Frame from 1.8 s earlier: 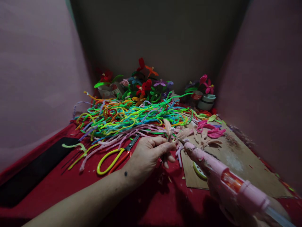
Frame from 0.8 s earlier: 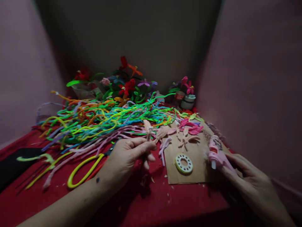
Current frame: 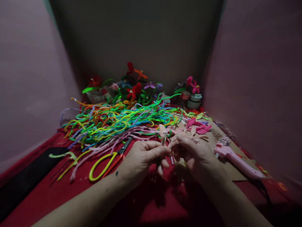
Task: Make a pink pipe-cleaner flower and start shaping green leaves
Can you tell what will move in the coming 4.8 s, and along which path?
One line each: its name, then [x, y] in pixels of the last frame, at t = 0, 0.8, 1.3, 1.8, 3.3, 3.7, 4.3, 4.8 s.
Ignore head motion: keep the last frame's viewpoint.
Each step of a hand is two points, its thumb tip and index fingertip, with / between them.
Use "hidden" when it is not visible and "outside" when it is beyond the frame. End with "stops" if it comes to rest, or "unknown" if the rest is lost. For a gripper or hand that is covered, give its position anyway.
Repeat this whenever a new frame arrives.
pale pink pipe-cleaner flower on wire stem: [164, 134] [168, 137] [169, 137] [170, 137] [154, 122] [153, 124] [156, 126] [158, 128]
pale pink pipe-cleaner petal: [191, 141] [191, 141] [191, 141] [191, 141] [191, 141] [191, 141] [191, 141] [199, 128]
left hand: [170, 148]/[172, 157] [171, 152]/[175, 162] [173, 156]/[174, 160] [173, 156]/[173, 157] [159, 133]/[156, 130] [157, 134]/[155, 131] [159, 136]/[157, 134] [160, 139]/[160, 138]
right hand: [177, 138]/[174, 146] [176, 132]/[177, 148] [175, 133]/[174, 151] [176, 135]/[178, 150] [200, 127]/[195, 129] [198, 132]/[190, 129] [201, 135]/[203, 137] [201, 123]/[200, 125]

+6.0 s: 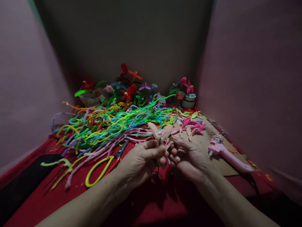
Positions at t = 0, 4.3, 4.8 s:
pale pink pipe-cleaner petal: [169, 145] [154, 159] [154, 158]
left hand: [166, 149]/[169, 146] [164, 145]/[162, 145] [163, 145]/[161, 145]

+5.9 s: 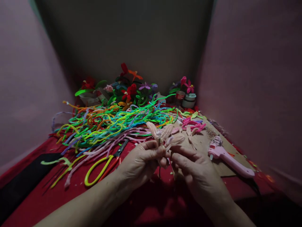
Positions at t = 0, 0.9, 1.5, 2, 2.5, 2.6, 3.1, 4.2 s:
pale pink pipe-cleaner flower on wire stem: [159, 136] [166, 140] [165, 140] [166, 143] [157, 130] [155, 128] [156, 131] [156, 132]
pale pink pipe-cleaner petal: [175, 142] [179, 140] [177, 139] [178, 141] [168, 128] [165, 125] hidden hidden
pale pink pipe-cleaner petal: [193, 143] hidden hidden hidden hidden hidden [193, 135] [181, 137]
left hand: [166, 150]/[165, 148] [169, 153]/[165, 155] [169, 157]/[165, 156] [167, 167]/[172, 164] [163, 147]/[160, 151] [162, 142]/[158, 146] [163, 144]/[159, 147] [163, 144]/[161, 145]
right hand: [173, 155]/[167, 150] [168, 148]/[168, 154] [165, 154]/[167, 154] [167, 155]/[166, 158] [175, 138]/[171, 134] [186, 128]/[182, 129] [196, 129]/[193, 131] [183, 147]/[183, 136]

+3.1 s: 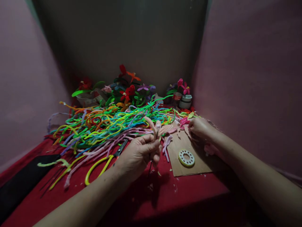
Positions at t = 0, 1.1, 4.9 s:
pale pink pipe-cleaner petal: [190, 134] [179, 135] [154, 149]
right hand: [193, 128]/[190, 130] [182, 144]/[181, 134] unknown

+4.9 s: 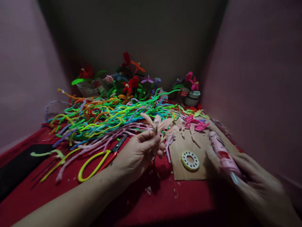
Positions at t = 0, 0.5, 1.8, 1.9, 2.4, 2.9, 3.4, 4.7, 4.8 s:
pink hot glue gun: hidden [224, 151] [237, 160] stops
pale pink pipe-cleaner flower on wire stem: [156, 125] [158, 125] [167, 131] [167, 132] [166, 135] [168, 136] [168, 136] [155, 122] [153, 121]
pale pink pipe-cleaner petal: [156, 150] [157, 151] [181, 132] [181, 132] [177, 134] [181, 136] [181, 137] [168, 119] [165, 118]
pale pink pipe-cleaner petal: [192, 129] [192, 129] [192, 129] [192, 129] [192, 129] [192, 129] [192, 129] [196, 122] [196, 121]
left hand: [164, 138]/[161, 139] [165, 139]/[163, 141] [169, 145]/[164, 150] [169, 145]/[162, 151] [168, 152]/[165, 154] [172, 157]/[170, 155] [168, 160]/[164, 160] [162, 135]/[162, 136] [161, 134]/[161, 131]

